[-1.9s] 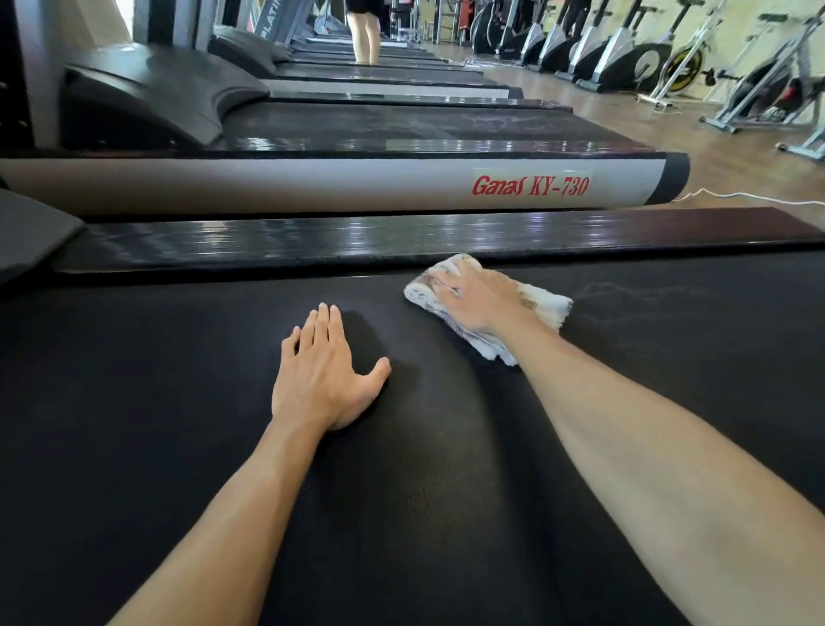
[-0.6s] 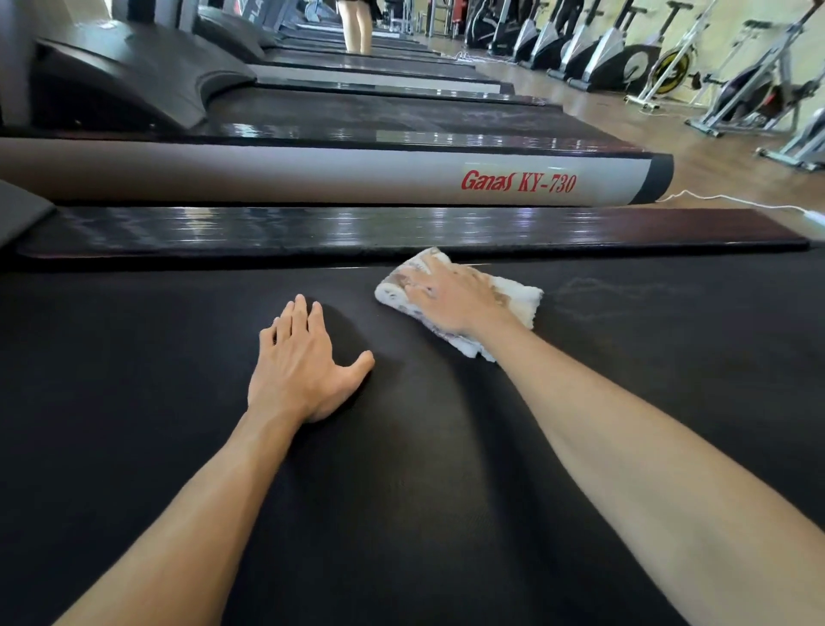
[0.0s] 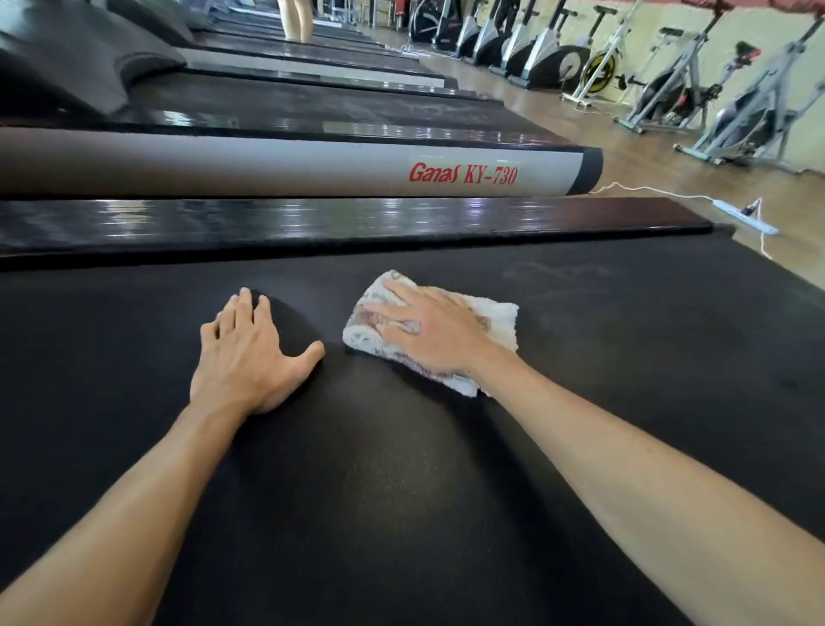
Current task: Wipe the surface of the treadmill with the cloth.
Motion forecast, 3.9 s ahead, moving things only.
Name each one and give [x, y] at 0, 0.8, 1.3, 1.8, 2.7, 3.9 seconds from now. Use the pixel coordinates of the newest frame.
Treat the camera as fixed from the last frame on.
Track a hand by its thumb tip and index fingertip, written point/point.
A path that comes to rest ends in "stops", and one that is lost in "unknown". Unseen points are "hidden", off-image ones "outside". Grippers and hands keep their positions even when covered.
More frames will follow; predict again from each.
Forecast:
stained white cloth: [433, 332] [589, 409] [602, 492] [638, 445] [662, 426] [791, 542]
left hand: [318, 338]/[256, 292] [496, 483]/[466, 384] [477, 497]/[447, 392] [489, 493]/[453, 399] [610, 485]/[533, 402] [673, 554]/[601, 448]
right hand: [387, 321]/[372, 302] [528, 375]/[505, 355] [545, 462]/[514, 423] [587, 428]/[551, 395] [627, 422]/[583, 394] [749, 558]/[676, 515]

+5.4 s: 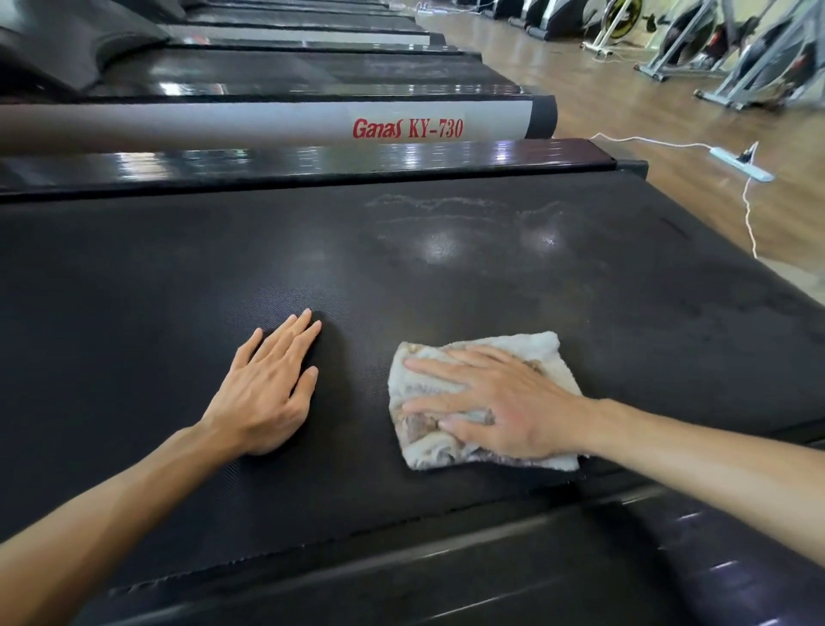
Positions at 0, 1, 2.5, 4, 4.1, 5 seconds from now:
stained white cloth: [483, 401] [465, 297] [418, 228] [394, 213] [419, 212] [465, 219]
left hand: [311, 367]/[318, 317] [313, 263]/[296, 234] [326, 243]/[301, 213] [330, 245]/[289, 214] stops
right hand: [442, 415]/[404, 401] [423, 289]/[406, 275] [379, 214]/[369, 203] [357, 199]/[349, 192] [382, 194]/[375, 189] [431, 201]/[421, 195]

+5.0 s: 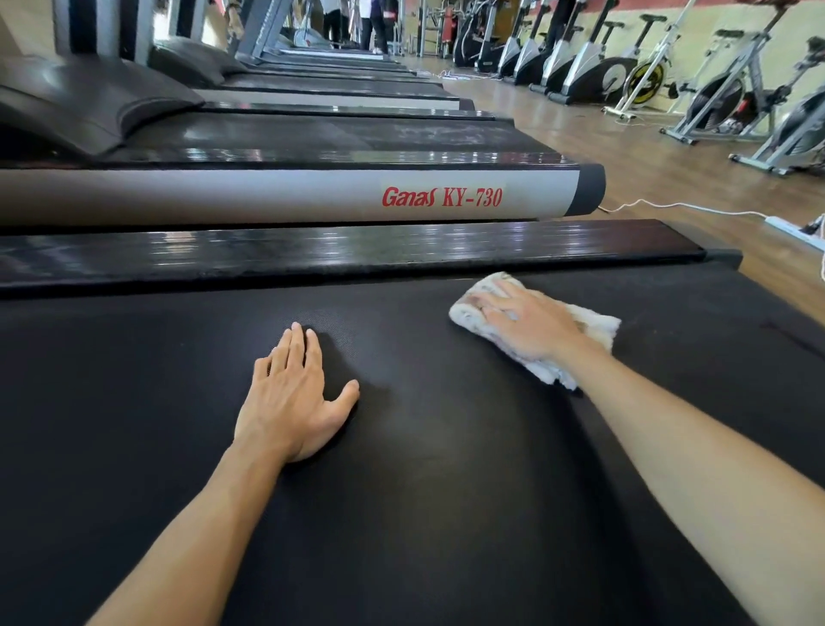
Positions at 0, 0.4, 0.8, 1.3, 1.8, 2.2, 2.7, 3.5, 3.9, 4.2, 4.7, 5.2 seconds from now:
stained white cloth: [534, 329] [538, 348] [526, 327] [514, 322] [486, 336] [484, 379] [528, 491] [575, 550] [534, 563] [562, 513] [572, 545] [688, 604]
left hand: [357, 375]/[308, 326] [354, 375]/[313, 324] [357, 378]/[314, 327] [357, 377]/[314, 327] [356, 375]/[315, 325] [341, 370]/[312, 328] [371, 482]/[348, 404] [376, 579]/[362, 446] [376, 585]/[363, 451] [376, 587]/[364, 454] [385, 596]/[375, 460] [499, 593]/[476, 458]
right hand: [490, 306]/[474, 293] [490, 333]/[469, 317] [480, 310]/[465, 298] [470, 303]/[460, 295] [440, 323]/[426, 317] [430, 366]/[418, 347] [468, 483]/[431, 446] [499, 528]/[458, 482] [462, 559]/[417, 512] [492, 494]/[453, 451] [499, 525]/[457, 481] [611, 569]/[559, 509]

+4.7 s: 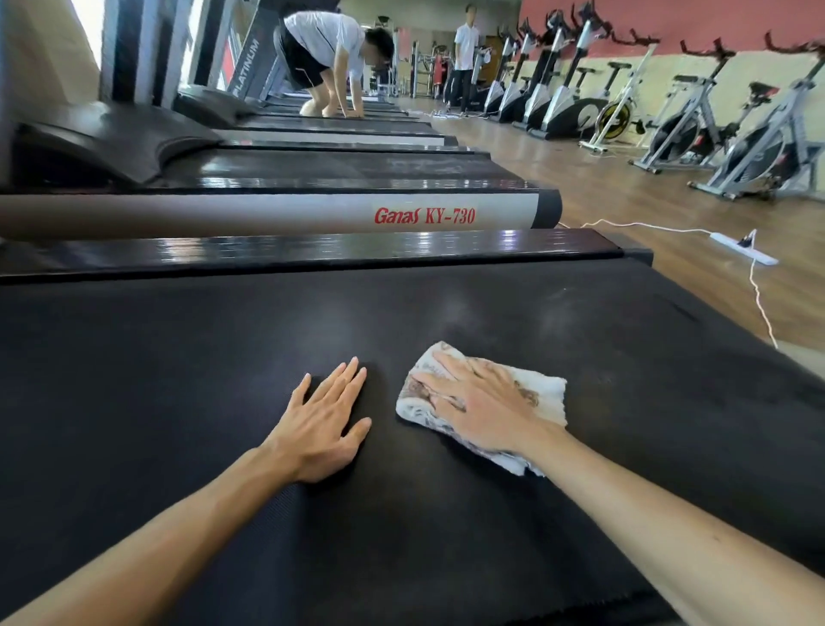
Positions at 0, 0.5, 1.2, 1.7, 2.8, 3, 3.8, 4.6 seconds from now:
stained white cloth: [483, 405] [548, 430] [670, 457] [656, 444] [692, 474] [658, 422] [646, 385] [619, 375]
left hand: [367, 418]/[363, 364] [432, 414]/[427, 363] [538, 424]/[528, 375] [532, 415]/[523, 371] [536, 413]/[519, 368] [535, 401]/[517, 360] [494, 350]/[471, 319] [496, 349]/[471, 317]
right hand: [439, 394]/[415, 375] [504, 413]/[477, 388] [618, 433]/[588, 407] [602, 423]/[575, 399] [642, 461]/[598, 433] [609, 404]/[580, 384] [599, 366]/[575, 352] [578, 365]/[551, 354]

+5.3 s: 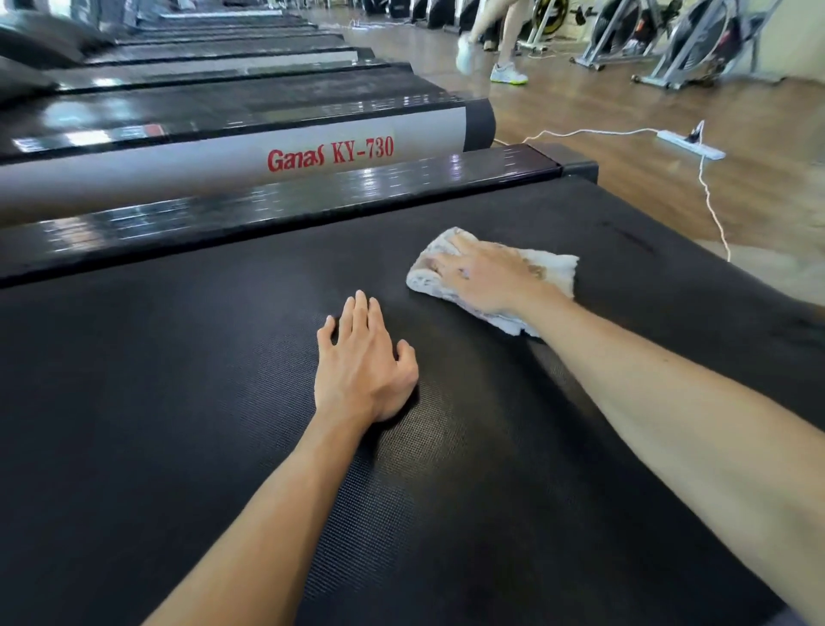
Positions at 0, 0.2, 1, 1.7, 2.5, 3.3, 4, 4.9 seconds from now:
stained white cloth: [492, 281] [511, 321] [466, 269] [455, 277] [493, 247] [506, 305] [651, 453] [660, 468]
left hand: [401, 336]/[367, 295] [400, 335]/[366, 293] [401, 331]/[363, 286] [360, 292]/[314, 257] [363, 291]/[316, 257] [360, 294]/[317, 259] [506, 434]/[481, 346] [506, 428]/[480, 348]
right hand: [440, 270]/[428, 267] [461, 313]/[435, 299] [419, 261]/[408, 254] [414, 272]/[395, 261] [452, 232]/[437, 230] [455, 297]/[436, 280] [581, 431]/[543, 389] [586, 442]/[564, 394]

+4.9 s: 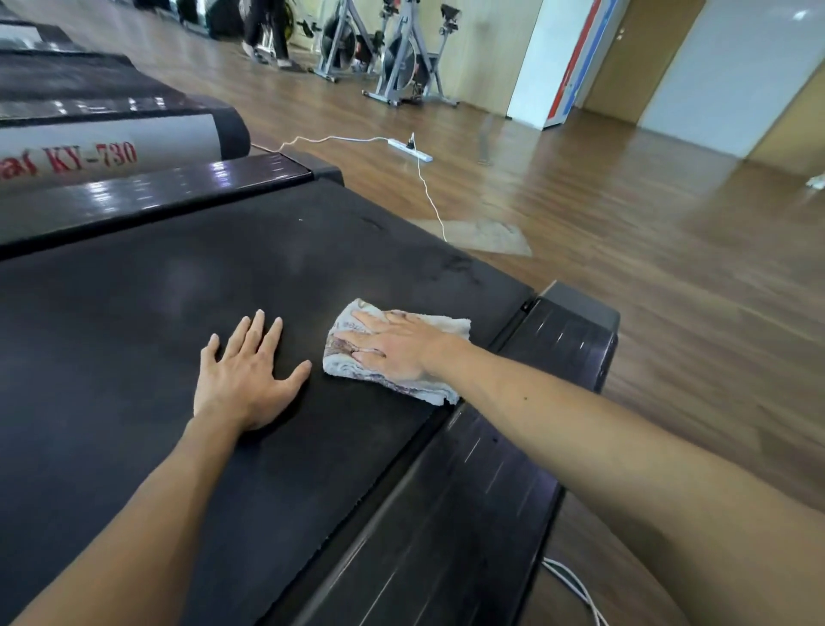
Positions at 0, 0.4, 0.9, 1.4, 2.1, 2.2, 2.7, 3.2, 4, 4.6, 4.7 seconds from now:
stained white cloth: [398, 351] [398, 351] [411, 316] [424, 280] [426, 283] [427, 297] [448, 312] [458, 321] [449, 301] [462, 311] [468, 299]
left hand: [305, 358]/[275, 313] [307, 357]/[274, 313] [353, 326]/[307, 287] [371, 297]/[319, 267] [369, 306]/[330, 284] [367, 305]/[331, 284] [358, 301]/[331, 292] [338, 313]/[325, 293] [339, 312]/[328, 292] [349, 312]/[327, 294] [356, 311]/[328, 293]
right hand: [356, 350]/[341, 329] [359, 349]/[340, 329] [377, 319]/[350, 302] [395, 280]/[371, 266] [394, 280]/[373, 267] [399, 300]/[373, 287] [428, 316]/[395, 312] [438, 334]/[408, 327] [428, 310]/[394, 306] [442, 322]/[410, 316] [446, 309]/[415, 302]

